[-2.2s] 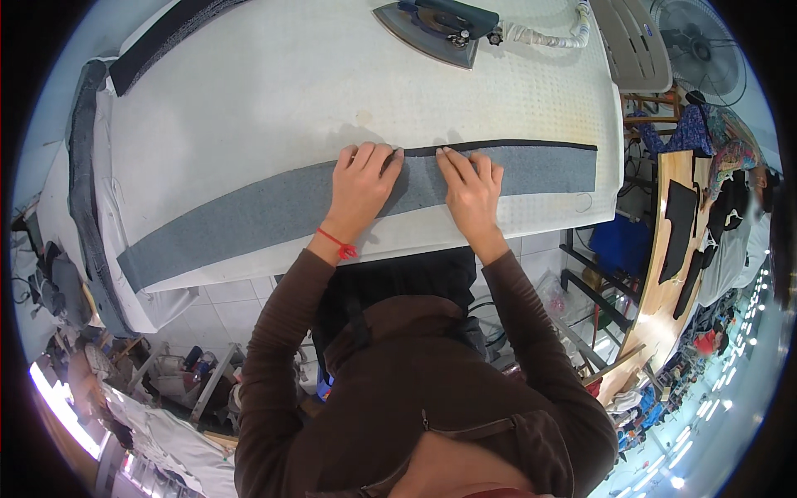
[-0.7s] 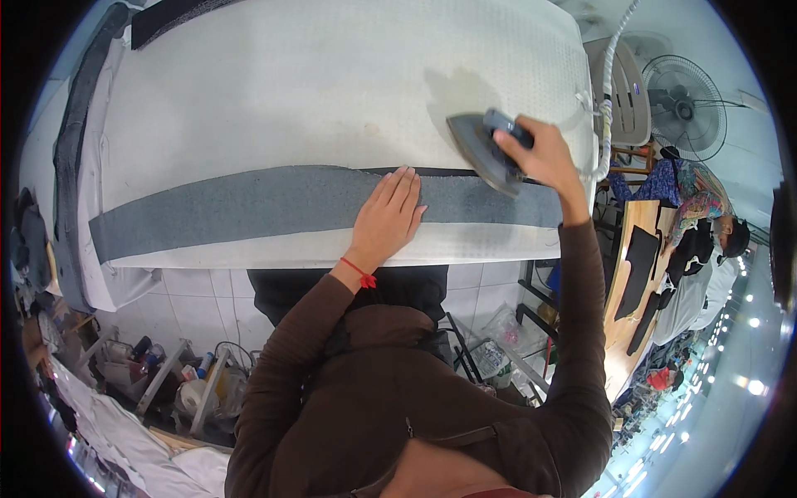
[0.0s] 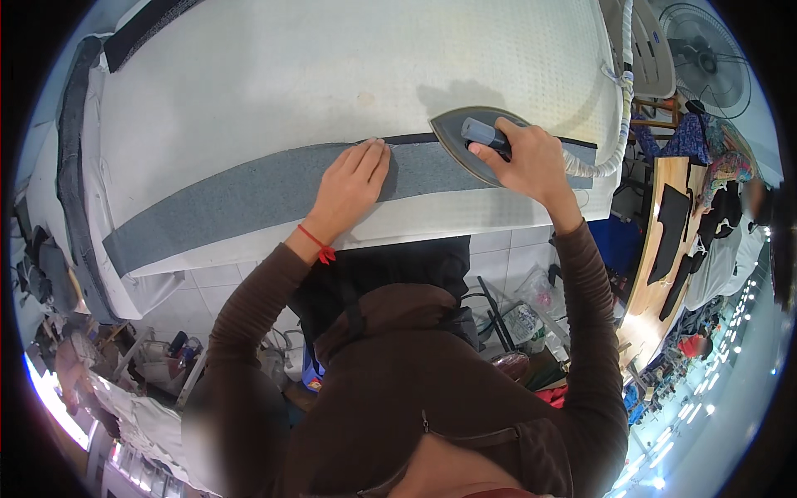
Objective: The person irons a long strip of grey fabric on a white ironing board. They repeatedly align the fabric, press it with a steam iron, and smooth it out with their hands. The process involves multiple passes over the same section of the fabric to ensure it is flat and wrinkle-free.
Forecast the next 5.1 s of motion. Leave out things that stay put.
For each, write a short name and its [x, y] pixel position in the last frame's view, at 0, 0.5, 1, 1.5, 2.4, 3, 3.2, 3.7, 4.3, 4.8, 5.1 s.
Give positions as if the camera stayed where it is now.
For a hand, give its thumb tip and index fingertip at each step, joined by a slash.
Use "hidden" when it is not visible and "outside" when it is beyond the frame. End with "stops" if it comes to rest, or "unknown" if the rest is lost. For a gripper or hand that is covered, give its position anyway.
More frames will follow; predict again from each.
steam iron with blue handle: [481, 142] [466, 142] [459, 144] [440, 148] [404, 146] [400, 145] [395, 145] [384, 145] [365, 146] [406, 126] [477, 31]
long grey fabric strip: [326, 178] [317, 180] [309, 181] [298, 185] [275, 192] [271, 193] [270, 194] [261, 196] [263, 200] [266, 201] [280, 196]
left hand: [375, 170]/[386, 145] [359, 158]/[374, 135] [342, 165]/[358, 147] [334, 169]/[348, 150] [311, 168]/[317, 150] [295, 175]/[303, 161] [294, 176]/[303, 162] [280, 179]/[288, 165] [270, 186]/[276, 171] [266, 190]/[271, 176] [264, 183]/[268, 170]
right hand: [472, 147]/[502, 143] [455, 154]/[487, 140] [447, 152]/[482, 145] [426, 159]/[464, 147] [387, 158]/[428, 146] [384, 157]/[426, 147] [380, 156]/[421, 145] [368, 157]/[408, 142] [347, 160]/[389, 146] [389, 121]/[430, 114] [470, 5]/[504, 3]

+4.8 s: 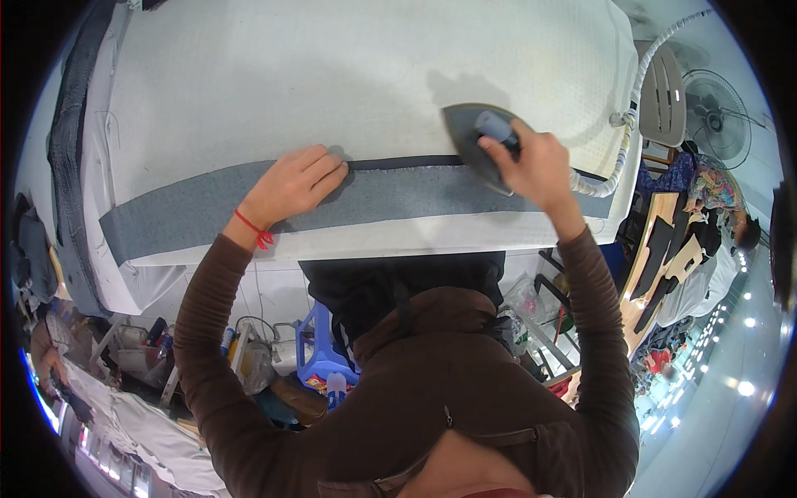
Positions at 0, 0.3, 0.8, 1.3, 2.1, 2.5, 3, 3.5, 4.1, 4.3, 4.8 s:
steam iron with blue handle: [486, 144] [550, 69] [567, 40] stops
long grey fabric strip: [327, 193] [343, 189] [397, 180] [383, 180] [418, 174] [418, 174] [417, 175] [414, 177] [420, 176] stops
left hand: [327, 181]/[341, 167] [330, 173]/[340, 160] [334, 154]/[329, 148] [330, 156]/[326, 151] [386, 159]/[391, 137] [441, 152]/[453, 143] [442, 164]/[450, 153] [461, 193]/[463, 152] [472, 190]/[475, 154] [473, 189]/[477, 152] [473, 186]/[480, 149]
right hand: [480, 139]/[509, 139] [559, 50]/[580, 53] [615, 178]/[612, 181] [606, 183]/[609, 183] [543, 170]/[549, 164] [495, 156]/[495, 146] [492, 165]/[490, 152] [484, 176]/[487, 150] [476, 186]/[485, 154] [478, 187]/[484, 155] [576, 37]/[598, 29]

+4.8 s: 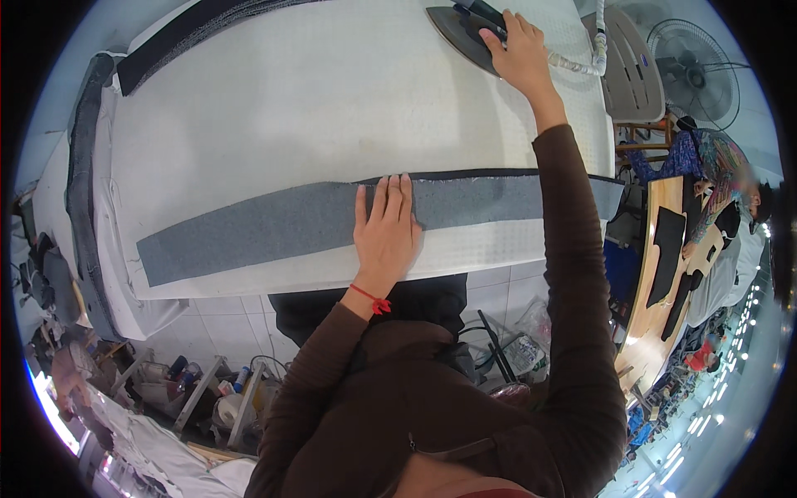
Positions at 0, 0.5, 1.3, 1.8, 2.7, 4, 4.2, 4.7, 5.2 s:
steam iron with blue handle: [476, 35] [453, 54] [456, 179] [449, 180] [436, 186] [413, 187] [414, 187] [399, 189] [390, 189]
long grey fabric strip: [364, 212] [364, 212] [364, 212] [364, 212] [351, 216] [341, 219] [338, 220] [336, 221] [331, 224]
left hand: [409, 216]/[405, 177] [407, 219]/[403, 179] [407, 215]/[401, 179] [399, 219]/[393, 183] [353, 203]/[366, 181] [325, 206]/[336, 190] [327, 207]/[337, 190] [320, 211]/[333, 191] [306, 212]/[315, 199]
right hand: [481, 28]/[505, 10] [435, 27]/[465, 31] [444, 170]/[477, 176] [435, 172]/[472, 183] [423, 181]/[459, 187] [397, 184]/[438, 191] [398, 186]/[437, 190] [379, 188]/[421, 195] [372, 189]/[415, 196]

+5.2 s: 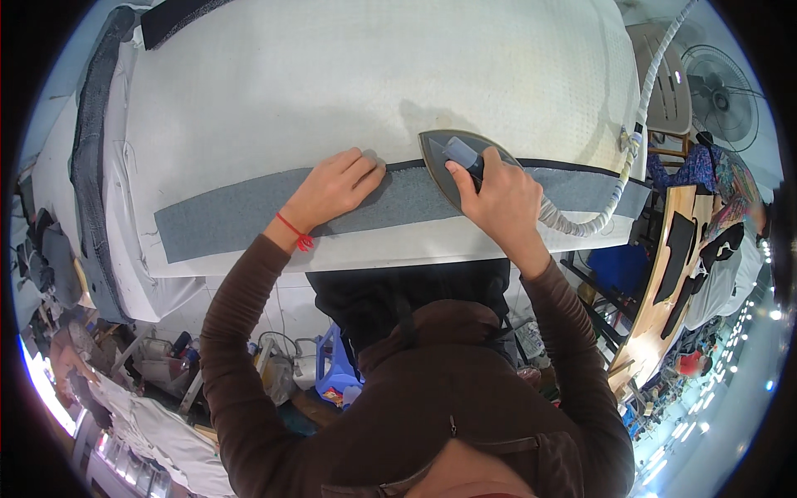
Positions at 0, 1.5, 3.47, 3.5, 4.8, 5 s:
steam iron with blue handle: [461, 167] [430, 167] [531, 65] [540, 63] [548, 34] [548, 34]
long grey fabric strip: [386, 195] [366, 200] [396, 181] [399, 181] [460, 175] [449, 181]
left hand: [365, 181]/[379, 168] [346, 190]/[359, 176] [323, 180]/[334, 166] [326, 175]/[335, 161] [385, 154]/[373, 142] [257, 179]/[226, 171]
right hand: [448, 165]/[487, 177] [417, 168]/[458, 176] [519, 47]/[541, 52] [545, 39]/[562, 42] [684, 196]/[693, 198] [592, 159]/[604, 143]

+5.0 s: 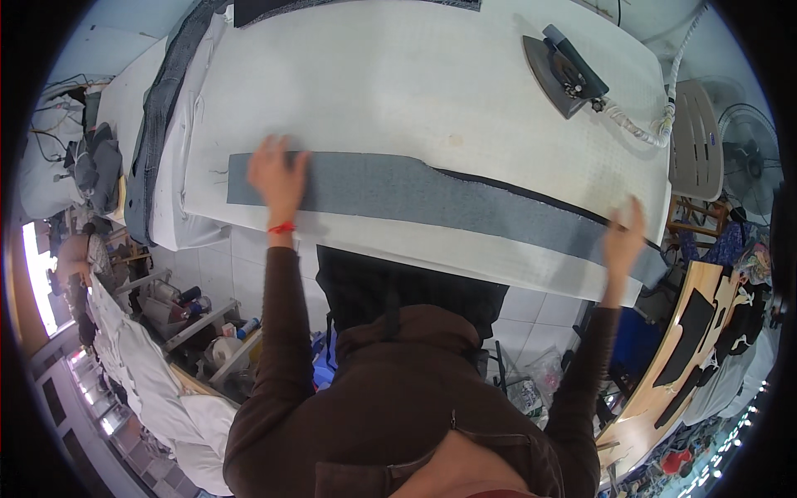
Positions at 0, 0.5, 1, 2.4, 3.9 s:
steam iron with blue handle: [564, 73] [564, 73] [573, 74] [474, 166] [441, 167]
long grey fabric strip: [473, 207] [483, 204] [495, 214] [491, 215] [482, 209]
left hand: [304, 155]/[281, 141] [237, 163]/[229, 168] [374, 168]/[367, 154] [372, 179]/[384, 167] [339, 171]/[345, 162]
right hand: [616, 213]/[630, 197] [445, 172]/[444, 164] [583, 60]/[595, 52] [459, 180]/[488, 168] [430, 181]/[453, 166]

